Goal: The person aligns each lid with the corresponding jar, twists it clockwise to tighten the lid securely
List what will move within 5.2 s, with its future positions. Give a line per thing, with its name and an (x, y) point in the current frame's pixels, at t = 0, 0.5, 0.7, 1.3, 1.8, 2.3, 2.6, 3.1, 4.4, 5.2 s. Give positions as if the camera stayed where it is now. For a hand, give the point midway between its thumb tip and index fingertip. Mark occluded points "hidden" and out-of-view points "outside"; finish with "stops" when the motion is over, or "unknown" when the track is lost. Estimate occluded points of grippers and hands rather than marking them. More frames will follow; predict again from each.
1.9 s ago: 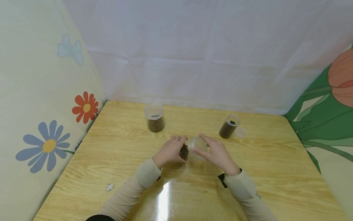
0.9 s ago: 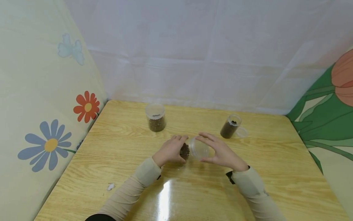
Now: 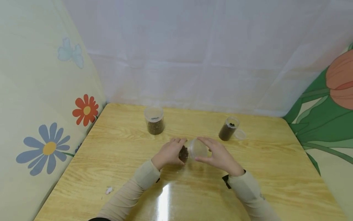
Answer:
right hand: (197, 149) (198, 151) (198, 153) (197, 152) (198, 151) (198, 156) (198, 155) (197, 153) (199, 154) (199, 151)

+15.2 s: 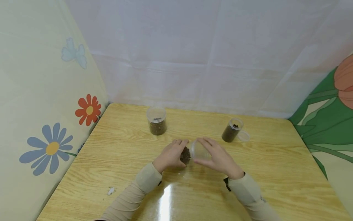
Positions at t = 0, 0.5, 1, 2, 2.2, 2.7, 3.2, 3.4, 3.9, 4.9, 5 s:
clear plastic jar of dark tea leaves: (187, 155) (187, 154) (186, 155) (187, 155) (187, 155) (186, 155) (186, 154) (186, 154) (186, 154) (190, 147) (190, 145)
round translucent plastic jar lid: (201, 151) (201, 151) (200, 152) (200, 151) (200, 152) (199, 152) (200, 152) (200, 152) (199, 151) (194, 139) (193, 137)
left hand: (189, 155) (189, 155) (189, 155) (189, 155) (188, 155) (188, 155) (189, 155) (189, 154) (188, 154) (192, 146) (192, 145)
right hand: (198, 151) (199, 148) (199, 156) (197, 151) (197, 154) (197, 157) (197, 155) (197, 154) (196, 154) (213, 155) (214, 155)

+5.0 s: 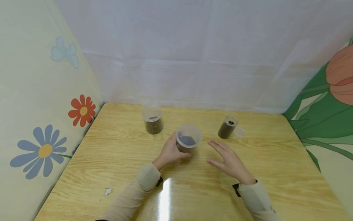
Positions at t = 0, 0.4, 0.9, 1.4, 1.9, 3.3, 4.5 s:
clear plastic jar of dark tea leaves: (186, 144) (187, 139) (190, 125) stops
round translucent plastic jar lid: (189, 135) (188, 130) (191, 117) (190, 113) stops
left hand: (189, 143) (189, 137) (192, 125) (191, 119) (191, 121) (182, 128) (188, 147)
right hand: (210, 153) (212, 154) (214, 155) (215, 156) (217, 156) (220, 158) (243, 163)

